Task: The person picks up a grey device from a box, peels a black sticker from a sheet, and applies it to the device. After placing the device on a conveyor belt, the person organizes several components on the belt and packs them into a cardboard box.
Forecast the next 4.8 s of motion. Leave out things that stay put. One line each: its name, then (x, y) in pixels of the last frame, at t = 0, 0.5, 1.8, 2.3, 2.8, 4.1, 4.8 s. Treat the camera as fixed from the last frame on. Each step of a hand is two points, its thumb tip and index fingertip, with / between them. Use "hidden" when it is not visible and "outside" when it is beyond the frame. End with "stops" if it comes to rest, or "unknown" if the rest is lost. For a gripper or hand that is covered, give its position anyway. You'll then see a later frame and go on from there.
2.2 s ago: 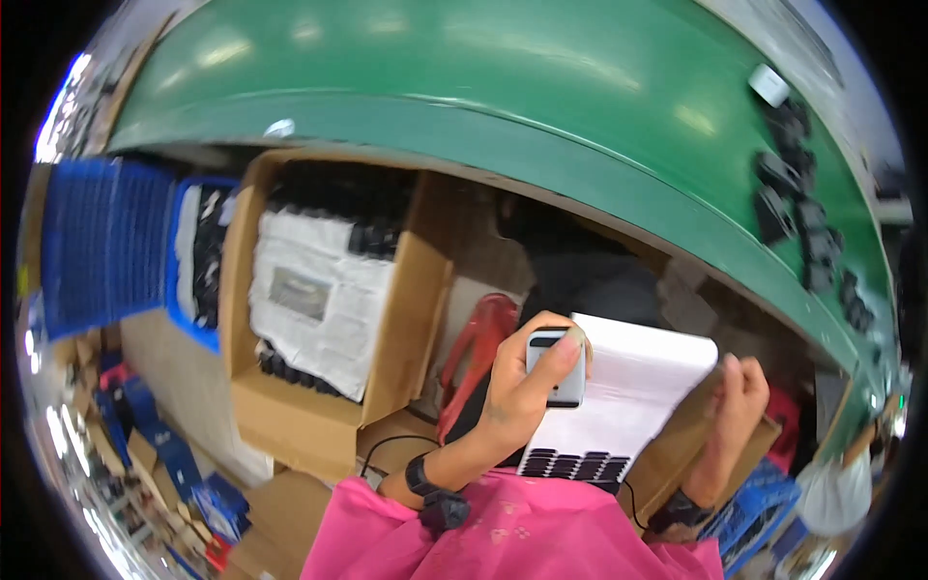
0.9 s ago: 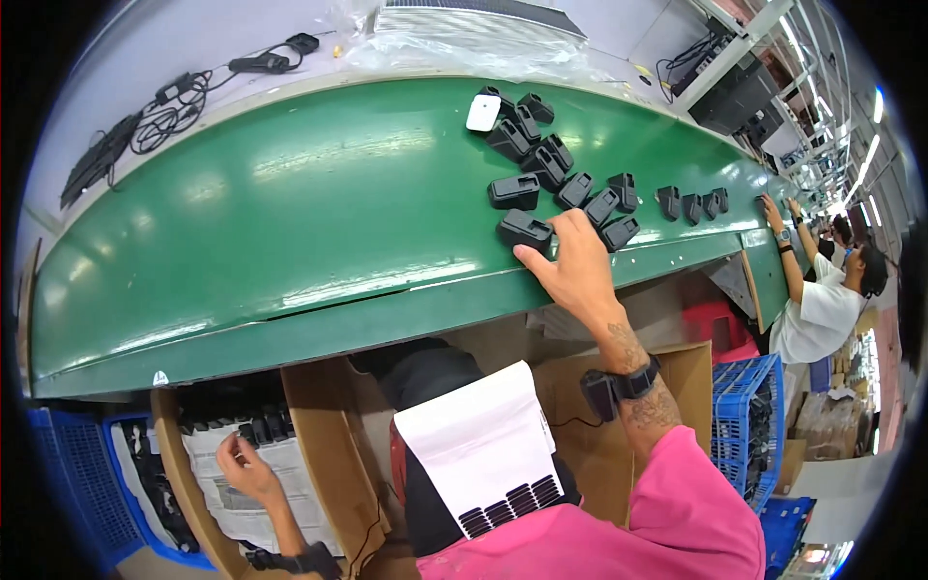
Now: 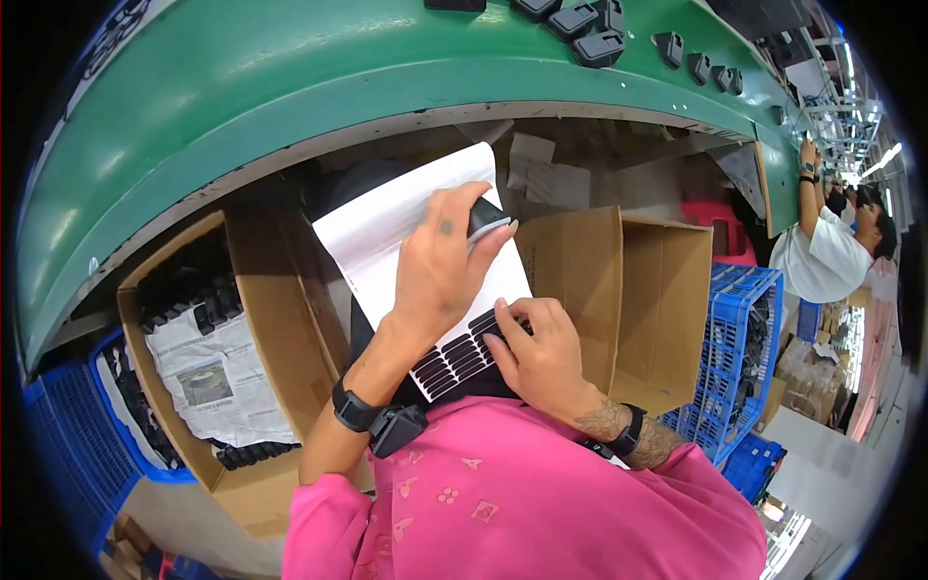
grey and black device: (487, 222) (439, 248) (474, 337) (465, 343) (457, 334) (407, 291) (412, 355)
black sticker strip: hidden hidden (470, 334) (463, 339) (451, 311) (387, 335) hidden
left hand: (506, 236)/(484, 190) (460, 254)/(443, 200) (493, 360)/(468, 293) (486, 365)/(465, 301) (472, 342)/(458, 286) (307, 308)/(401, 244) (445, 378)/(425, 279)
right hand: (499, 341)/(501, 309) (521, 344)/(531, 339) (499, 330)/(514, 311) (493, 331)/(507, 317) (514, 313)/(525, 301) (451, 394)/(436, 378) (518, 314)/(522, 298)

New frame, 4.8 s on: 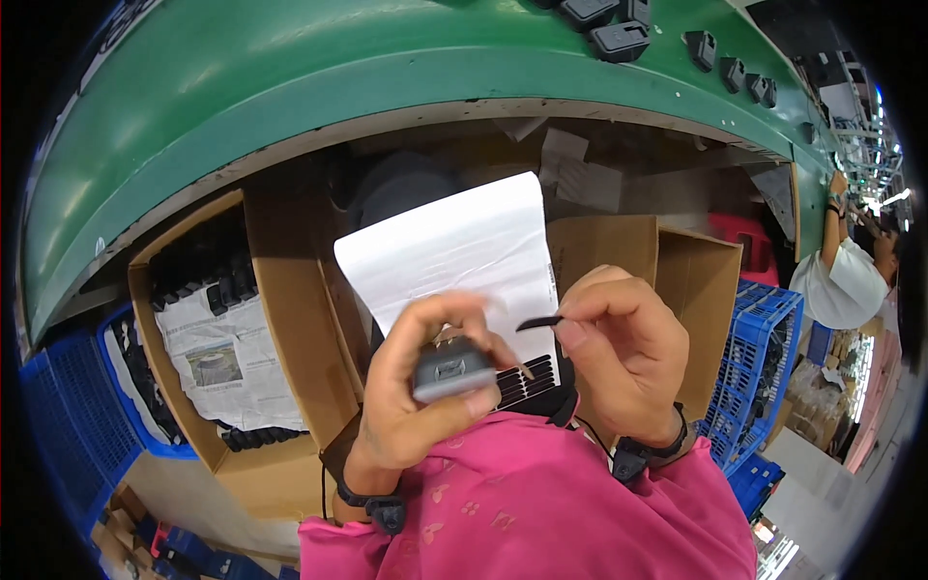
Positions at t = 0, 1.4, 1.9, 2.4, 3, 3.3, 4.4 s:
grey and black device: (452, 371) (499, 370) (496, 365) (495, 365) (497, 364) (496, 363) (488, 358)
black sticker strip: (539, 322) (507, 365) (500, 357) (498, 356) (500, 354) (498, 352) (491, 350)
left hand: (486, 397)/(473, 289) (534, 392)/(497, 309) (527, 385)/(494, 310) (527, 383)/(494, 312) (530, 380)/(495, 309) (528, 379)/(494, 308) (518, 368)/(479, 305)
right hand: (568, 335)/(576, 319) (552, 360)/(553, 349) (539, 357)/(541, 346) (536, 354)/(538, 344) (538, 352)/(539, 342) (535, 352)/(539, 339) (520, 336)/(533, 332)

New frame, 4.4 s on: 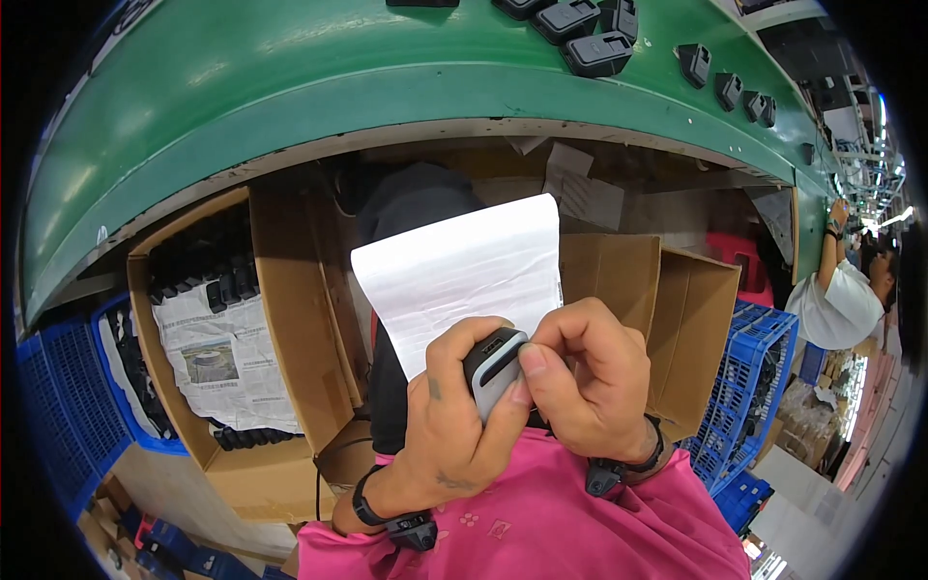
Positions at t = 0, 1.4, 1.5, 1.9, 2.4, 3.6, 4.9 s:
grey and black device: (496, 371) (212, 296) (211, 295) (197, 323) (211, 288) (198, 296) (200, 304)
grey and black device: hidden outside outside outside outside outside (519, 306)
grey and black device: hidden outside outside outside outside (363, 0) (363, 0)
left hand: (524, 381)/(489, 319) (221, 303)/(211, 304) (218, 307)/(208, 308) (214, 328)/(203, 315) (223, 295)/(208, 287) (216, 299)/(194, 285) (536, 339)/(527, 253)
right hand: (529, 351)/(542, 347) (671, 170)/(666, 180) (657, 166)/(654, 177) (442, 26)/outside (444, 19)/outside outside (541, 389)/(553, 361)

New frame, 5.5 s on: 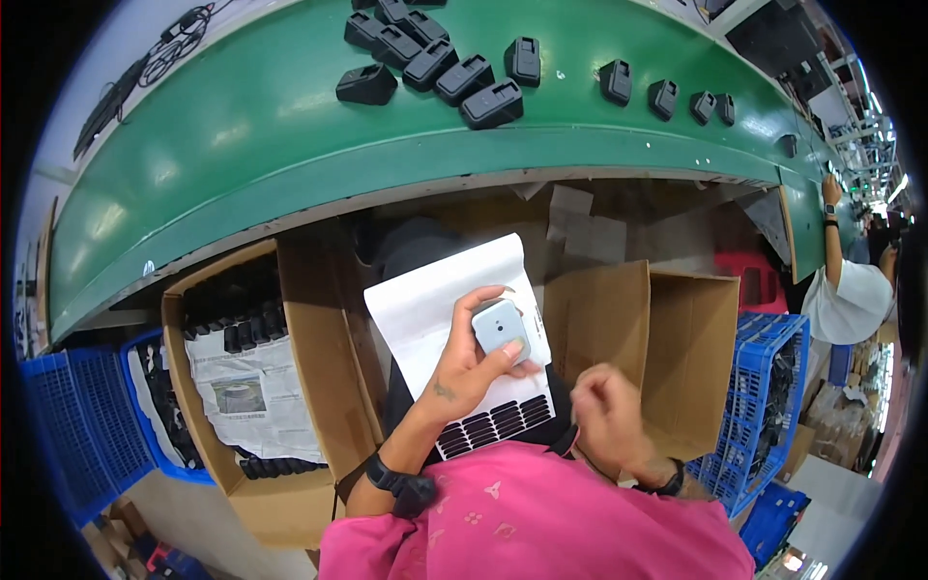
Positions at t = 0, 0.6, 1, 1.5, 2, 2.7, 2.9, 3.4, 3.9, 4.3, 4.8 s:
grey and black device: (500, 332) (505, 391) (507, 389) (507, 390) (492, 373) (457, 345) (458, 349) (484, 405) (471, 390) (504, 401) (505, 405)
black sticker strip: hidden (509, 386) (509, 387) (506, 387) (478, 353) (462, 379) (460, 385) hidden hidden hidden hidden
black sticker strip: hidden hidden hidden hidden hidden hidden hidden (513, 372) (529, 340) (511, 402) (509, 400)
left hand: (518, 349)/(499, 293) (527, 422)/(518, 356) (529, 419)/(523, 355) (527, 421)/(516, 353) (500, 384)/(486, 328) (405, 344)/(453, 302) (403, 350)/(456, 305) (491, 433)/(504, 363) (485, 413)/(486, 348) (523, 427)/(498, 354) (524, 434)/(503, 357)
right hand: (576, 392)/(581, 388) (536, 379)/(546, 374) (536, 379)/(547, 376) (527, 381)/(540, 373) (522, 401)/(524, 383) (502, 433)/(495, 413) (501, 434)/(495, 421) (545, 377)/(545, 367) (552, 348)/(557, 336) (543, 400)/(550, 388) (541, 398)/(549, 387)

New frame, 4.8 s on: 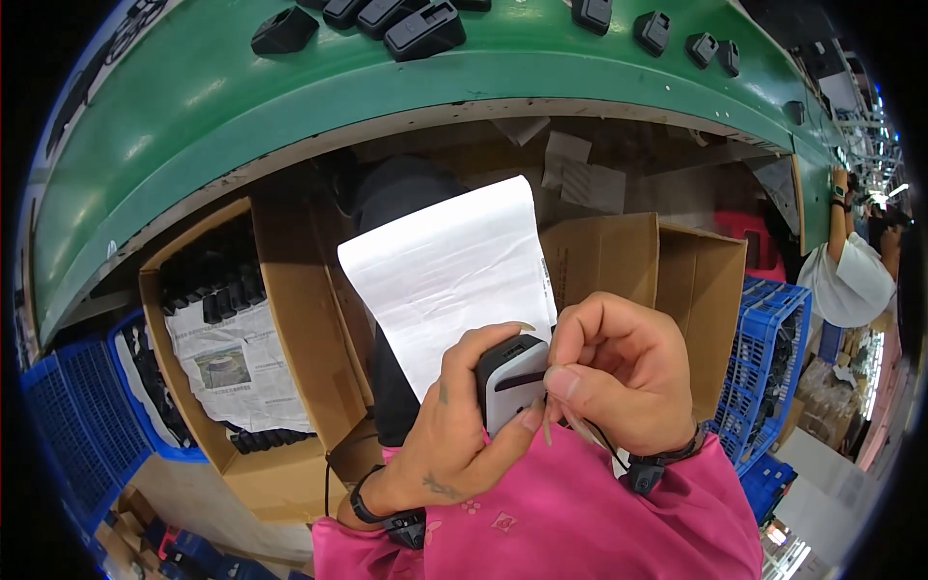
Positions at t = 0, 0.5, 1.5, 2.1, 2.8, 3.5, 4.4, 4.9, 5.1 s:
grey and black device: (512, 383) (506, 385) (484, 376) (302, 337) (198, 336) (198, 318) stops
grey and black device: (284, 32) (284, 32) (284, 32) (284, 32) (284, 32) (284, 32) (324, 212) (473, 302) (469, 304)
black sticker strip: (519, 380) (516, 378) (486, 356) hidden hidden hidden hidden hidden hidden
left hand: (532, 413)/(508, 323) (530, 413)/(505, 323) (510, 398)/(481, 320) (323, 307)/(337, 302) (217, 329)/(204, 323) (214, 331)/(204, 326) (321, 217)/(267, 144) (494, 320)/(471, 260) (493, 323)/(468, 265)
right hand: (559, 379)/(567, 363) (554, 375)/(559, 363) (522, 338)/(539, 324) (630, 199)/(619, 207) (673, 105)/(651, 110) (672, 107)/(646, 109) (547, 368)/(549, 341) (517, 388)/(522, 367) (516, 389)/(517, 374)

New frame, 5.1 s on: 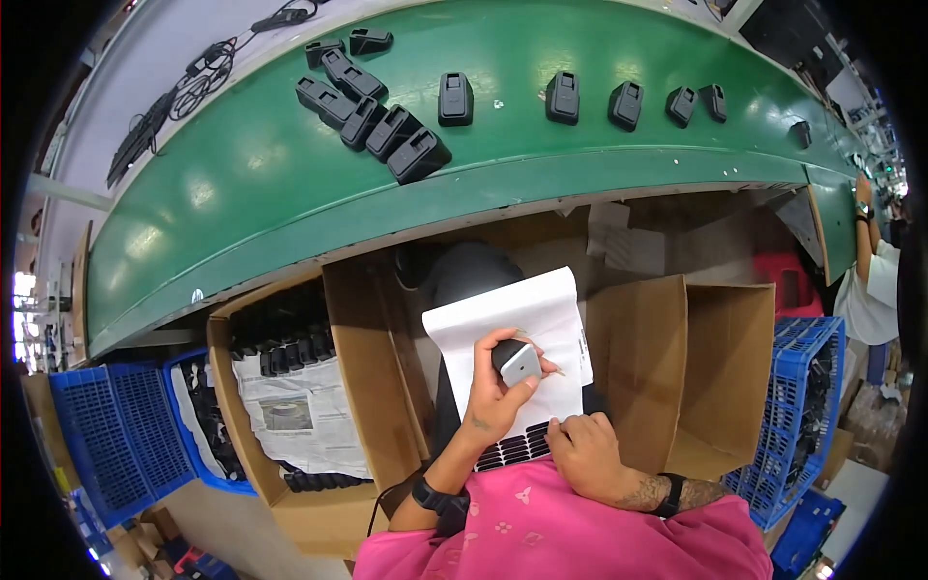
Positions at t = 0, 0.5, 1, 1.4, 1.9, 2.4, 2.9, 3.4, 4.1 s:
grey and black device: (516, 364) (480, 365) (553, 433) (556, 429) (554, 429) (541, 420) (501, 413) (477, 399) (477, 416)
black sticker strip: hidden hidden (558, 434) (557, 427) (554, 425) (535, 401) (497, 417) (460, 430) hidden
left hand: (536, 380)/(516, 332) (505, 377)/(469, 325) (564, 461)/(565, 396) (565, 457)/(566, 393) (566, 457)/(564, 395) (555, 437)/(547, 378) (510, 422)/(514, 370) (394, 389)/(478, 354) (482, 436)/(473, 366)
right hand: (557, 438)/(558, 424) (542, 442)/(550, 440) (587, 432)/(594, 423) (587, 423)/(593, 415) (581, 422)/(590, 414) (586, 410)/(599, 411) (540, 434)/(539, 412) (510, 461)/(499, 441) (550, 436)/(551, 428)

